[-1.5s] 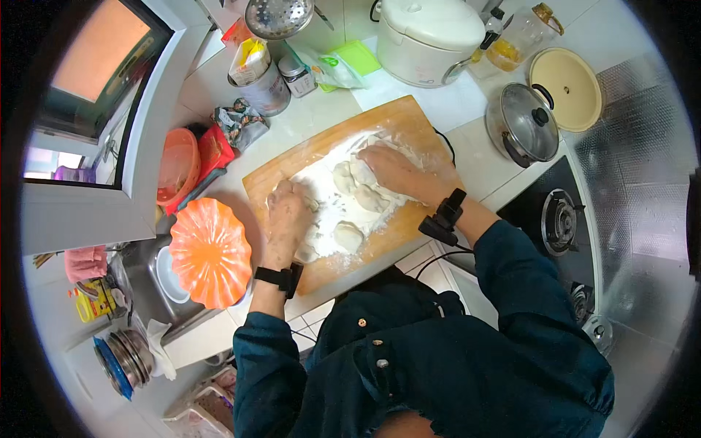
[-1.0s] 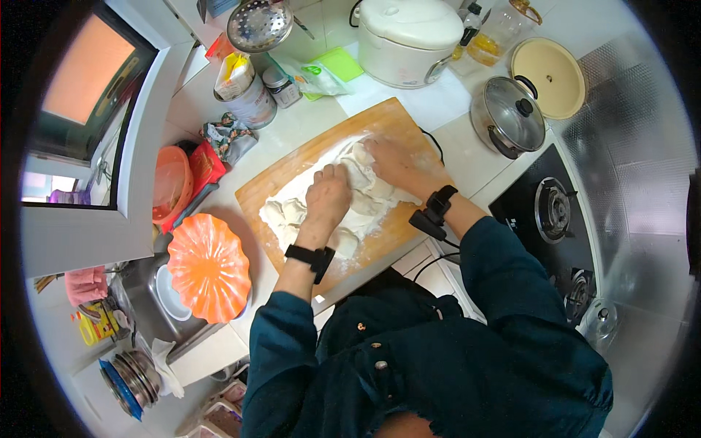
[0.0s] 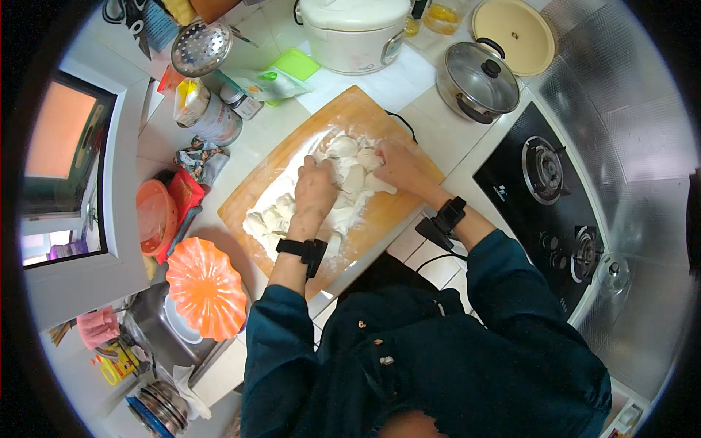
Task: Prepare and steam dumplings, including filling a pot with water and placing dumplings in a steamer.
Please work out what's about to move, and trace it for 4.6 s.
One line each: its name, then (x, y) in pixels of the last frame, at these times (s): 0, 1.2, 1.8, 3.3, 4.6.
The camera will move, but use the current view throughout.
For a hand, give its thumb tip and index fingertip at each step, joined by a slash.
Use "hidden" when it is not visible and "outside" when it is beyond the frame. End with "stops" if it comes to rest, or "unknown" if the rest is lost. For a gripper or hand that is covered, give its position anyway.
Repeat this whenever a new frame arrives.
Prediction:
steel pot with glass lid: (479, 81) (479, 81) (479, 81) (518, 111) (617, 272)
white dumpling: (369, 159) hidden hidden (367, 197) (367, 197)
left hand: (331, 186)/(328, 169) (332, 224)/(326, 210) (328, 200)/(331, 187) (269, 216)/(262, 204) (421, 264)/(413, 252)
right hand: (382, 168)/(382, 157) (343, 166)/(349, 167) (369, 180)/(365, 175) (507, 156)/(500, 147) (601, 296)/(601, 290)

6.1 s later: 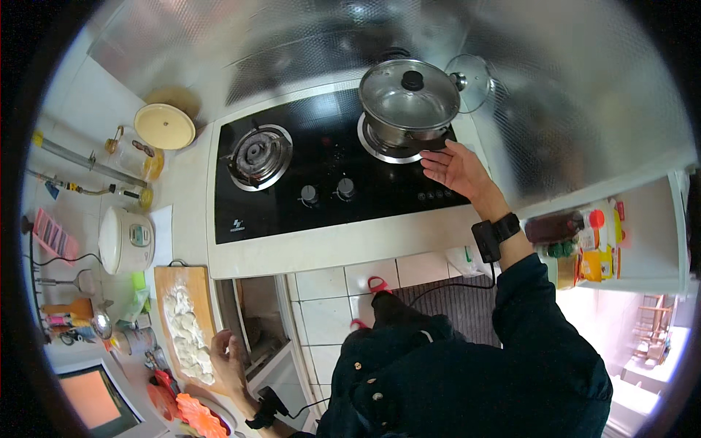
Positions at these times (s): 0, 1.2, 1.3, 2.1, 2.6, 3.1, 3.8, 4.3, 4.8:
frosted sliding cabinet door: hidden (290, 254) (290, 254) (290, 254) (290, 254) (290, 254) (284, 248) (301, 248) (349, 254)
left hand: (234, 338)/(231, 336) (358, 392)/(353, 385) (359, 393)/(353, 386) (281, 372)/(279, 368) (299, 366)/(296, 363) (310, 364)/(307, 362) (329, 380)/(327, 378) (322, 375)/(320, 372) (324, 378)/(321, 375)
right hand: (447, 142)/(432, 148) (505, 357)/(497, 356) (501, 357)/(493, 356) (327, 272)/(327, 266) (339, 254)/(334, 243) (355, 253)/(351, 242) (271, 258)/(269, 254) (297, 256)/(296, 250) (350, 247)/(350, 240)

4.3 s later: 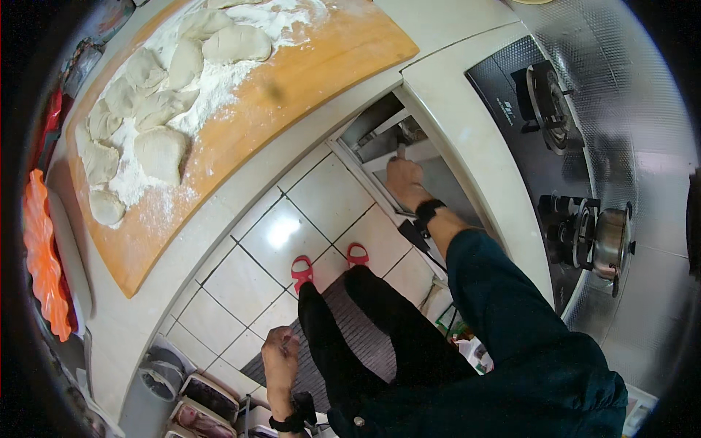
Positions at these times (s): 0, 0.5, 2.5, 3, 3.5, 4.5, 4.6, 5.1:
large aluminum steamer pot: hidden (416, 149) (451, 155) (423, 162) (360, 201) outside outside hidden
frosted sliding cabinet door: (438, 186) (462, 249) (476, 241) (476, 241) (476, 241) (476, 241) (476, 241) hidden
left hand: (295, 339)/(291, 331) (286, 341)/(284, 333) (312, 270)/(315, 267) (318, 270)/(321, 267) (290, 337)/(289, 330) outside outside unknown
right hand: (397, 174)/(399, 168) (442, 233)/(446, 227) (443, 174)/(448, 175) (433, 183)/(431, 185) (373, 245)/(375, 244) outside outside unknown

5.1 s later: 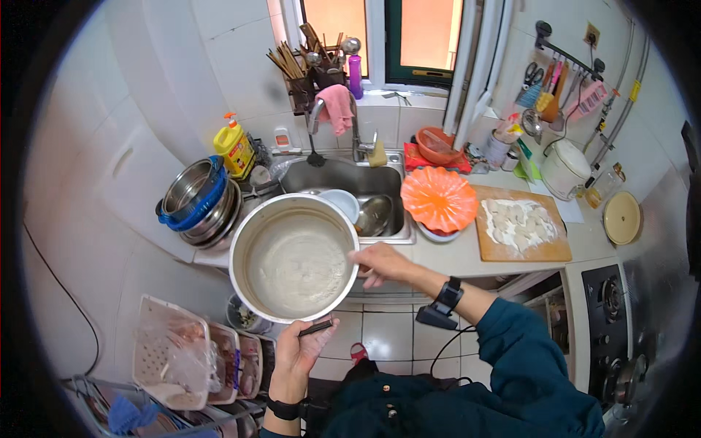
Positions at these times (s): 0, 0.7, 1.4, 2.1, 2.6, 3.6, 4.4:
large aluminum steamer pot: (294, 258) (305, 202) (316, 188) stops
left hand: (308, 322)/(318, 309) (303, 242)/(316, 242) (320, 223)/(329, 223) stops
right hand: (353, 256)/(359, 266) (396, 143)/(390, 137) (390, 145)/(385, 139) (391, 150)/(385, 138) stops

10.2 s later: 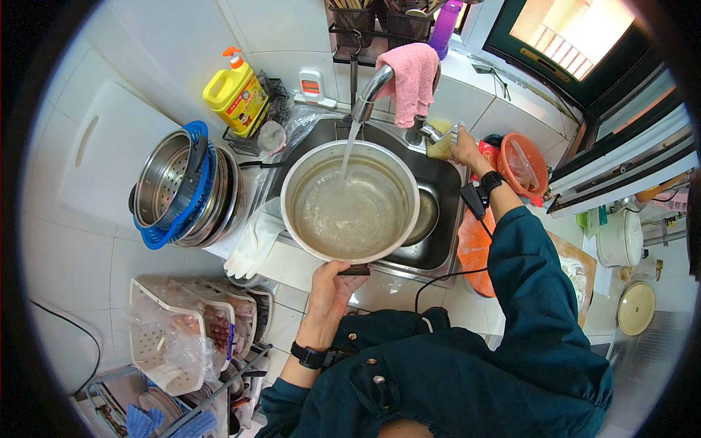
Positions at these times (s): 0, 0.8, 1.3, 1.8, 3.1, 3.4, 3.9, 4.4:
left hand: (345, 264)/(354, 253) (345, 263)/(354, 253) (346, 261)/(358, 254) (346, 260)/(357, 253) (345, 263)/(356, 254) (343, 266)/(354, 257) (317, 267)/(332, 250) (323, 270)/(334, 259)
right hand: (453, 145)/(462, 127) (449, 139)/(456, 128) (447, 137)/(456, 128) (448, 139)/(463, 121) (440, 131)/(446, 135) (403, 158)/(418, 179) (403, 181)/(404, 184) (413, 190)/(410, 193)

